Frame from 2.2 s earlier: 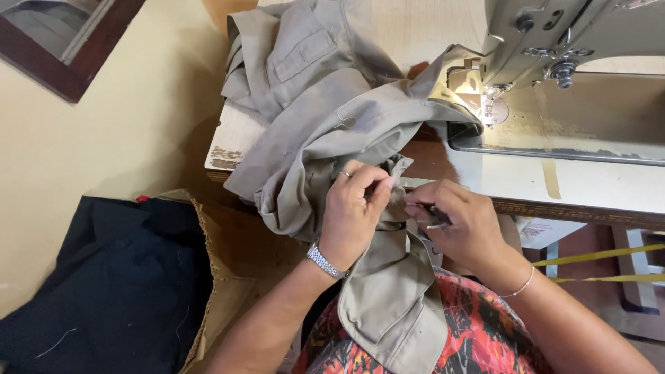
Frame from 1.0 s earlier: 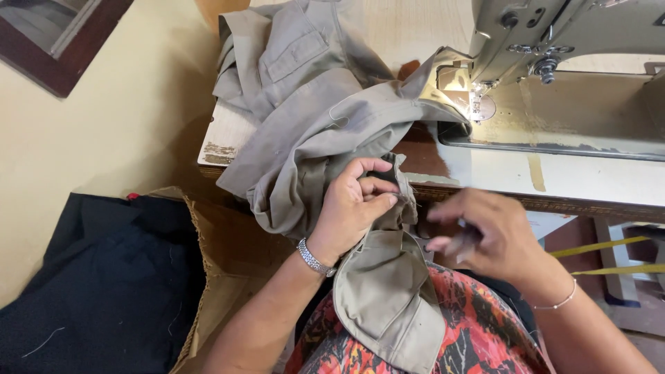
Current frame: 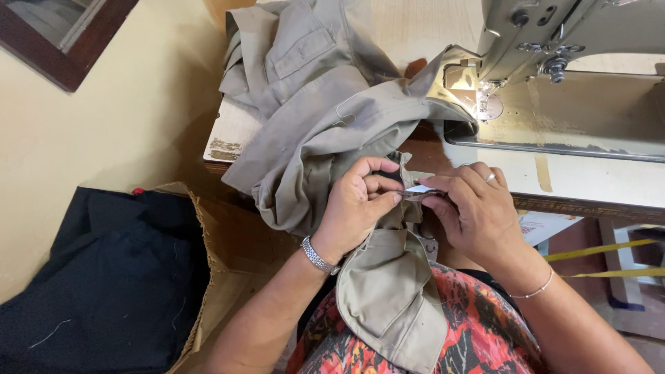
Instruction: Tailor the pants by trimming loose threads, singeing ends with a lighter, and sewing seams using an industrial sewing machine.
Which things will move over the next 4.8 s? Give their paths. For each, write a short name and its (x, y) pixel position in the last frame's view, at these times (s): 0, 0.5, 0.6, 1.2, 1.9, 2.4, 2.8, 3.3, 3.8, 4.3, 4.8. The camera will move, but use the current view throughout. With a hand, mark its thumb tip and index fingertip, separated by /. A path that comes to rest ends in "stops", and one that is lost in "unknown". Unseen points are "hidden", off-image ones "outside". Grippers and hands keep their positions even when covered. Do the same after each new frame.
small thread snips: (423, 192) (417, 192) (417, 193) (470, 187) (498, 202) (483, 210) (435, 205) (432, 200) (457, 200) (434, 203) (422, 198)
left hand: (396, 197)/(396, 168) (398, 199)/(397, 170) (397, 198)/(396, 169) (388, 197)/(393, 168) (387, 198)/(390, 172) (384, 198)/(386, 176) (403, 202)/(391, 177) (403, 202)/(391, 177) (403, 202)/(391, 178) (409, 203)/(411, 194) (407, 187)/(406, 189)
right hand: (423, 195)/(430, 181) (420, 192)/(430, 185) (418, 193)/(428, 182) (436, 213)/(454, 176) (465, 186)/(463, 184) (457, 194)/(458, 208) (429, 210)/(425, 196) (426, 207)/(424, 192) (435, 213)/(443, 184) (410, 193)/(413, 194) (415, 200)/(425, 187)

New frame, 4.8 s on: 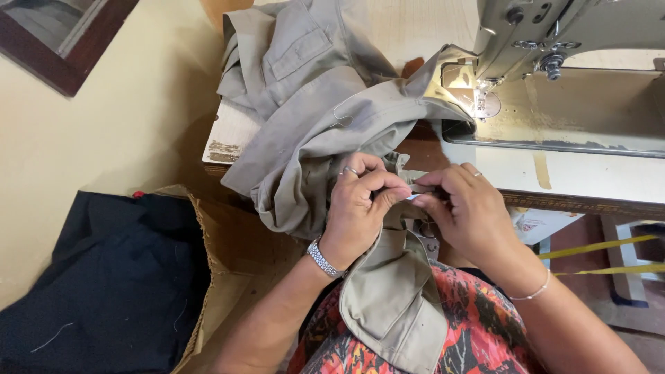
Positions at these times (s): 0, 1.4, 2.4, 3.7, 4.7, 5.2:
small thread snips: (422, 195) (558, 203) (437, 197) (486, 231) (436, 188) (434, 178)
left hand: (407, 184)/(405, 187) (401, 206)/(404, 192) (406, 203)/(402, 188) (389, 187)/(386, 177) (399, 207)/(404, 188) (403, 207)/(402, 183)
right hand: (415, 197)/(424, 184) (525, 200)/(510, 228) (439, 198)/(432, 191) (451, 223)/(461, 224) (433, 194)/(435, 179) (429, 180)/(438, 164)

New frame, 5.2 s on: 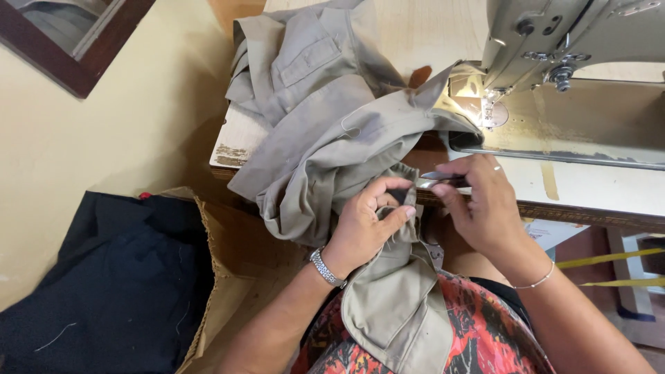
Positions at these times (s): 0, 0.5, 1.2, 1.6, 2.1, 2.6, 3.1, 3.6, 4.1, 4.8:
small thread snips: (441, 181) (433, 183) (479, 169) (439, 194) (432, 197) (424, 199) (436, 202) (446, 192) (420, 201) (408, 202)
left hand: (409, 209)/(409, 185) (411, 215)/(407, 190) (415, 215)/(409, 196) (413, 211)/(414, 195) (415, 205)/(413, 192) (418, 205)/(412, 196) (398, 184)/(401, 189) (412, 210)/(398, 206) (400, 205)/(404, 197) (408, 206)/(386, 184)
right hand: (436, 183)/(445, 167) (428, 190)/(436, 176) (485, 165)/(470, 156) (434, 202)/(439, 184) (426, 201)/(437, 188) (424, 201)/(437, 192) (430, 207)/(440, 196) (425, 199)/(418, 167) (415, 209)/(416, 191) (408, 205)/(414, 195)

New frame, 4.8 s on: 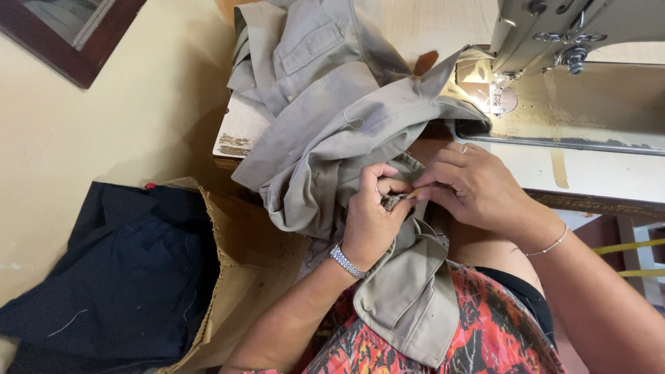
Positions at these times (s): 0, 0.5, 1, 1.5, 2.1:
khaki pants: (341, 156) (339, 151) (339, 147) (344, 151) (358, 185)
small thread snips: (416, 192) (474, 161) (609, 115) (647, 93) (647, 93)
left hand: (415, 197)/(392, 175) (406, 207)/(399, 171) (384, 198)/(391, 167) (417, 214)/(423, 168) (343, 112)/(320, 52)
right hand: (415, 196)/(421, 185) (468, 172)/(476, 152) (625, 133)/(619, 110) (433, 140)/(442, 116) (411, 160)/(395, 139)

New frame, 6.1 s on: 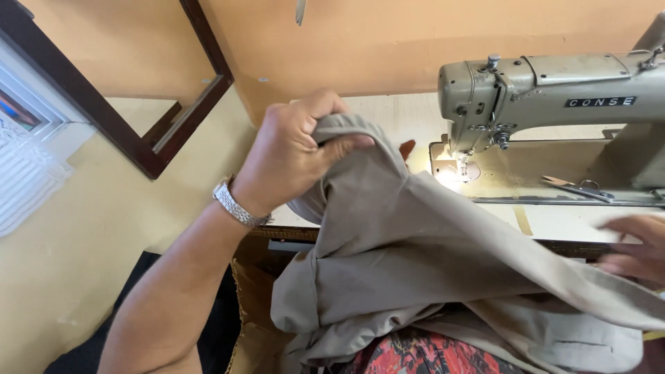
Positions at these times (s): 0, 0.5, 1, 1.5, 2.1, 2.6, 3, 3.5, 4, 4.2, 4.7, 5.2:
khaki pants: (405, 255) (397, 248) (414, 208) (436, 157) (465, 309) (478, 318) (488, 305) (501, 282) (486, 275) (485, 282) (483, 281) (479, 275)
right hand: (603, 266)/(601, 227) (471, 235)/(450, 211) unknown

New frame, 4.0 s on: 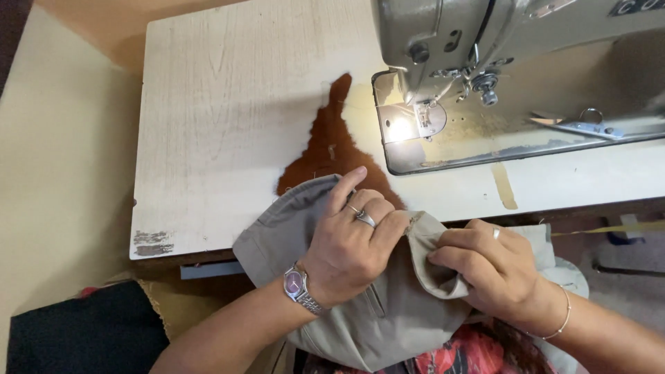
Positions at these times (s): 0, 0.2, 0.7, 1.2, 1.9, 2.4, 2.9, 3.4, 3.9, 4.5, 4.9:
khaki pants: (395, 291) (396, 293) (393, 297) (385, 298) (388, 299) (409, 255) (410, 250) (403, 236) (394, 237) stops
left hand: (398, 204)/(394, 225) (401, 226)/(400, 223) (413, 223)/(407, 228) (400, 221)/(386, 234) (407, 217)/(407, 229) (412, 154)/(423, 154) (414, 217)/(420, 173) (392, 210)/(413, 164) (386, 218)/(411, 165) stops
right hand: (449, 254)/(438, 251) (448, 260)/(438, 251) (446, 259)/(459, 249) (410, 247)/(406, 232) (421, 235)/(422, 239) (475, 184)/(462, 166) (490, 137)/(489, 138) (430, 138)/(451, 118) (415, 132)/(409, 113) (432, 120)/(434, 82) (440, 123)/(443, 87)

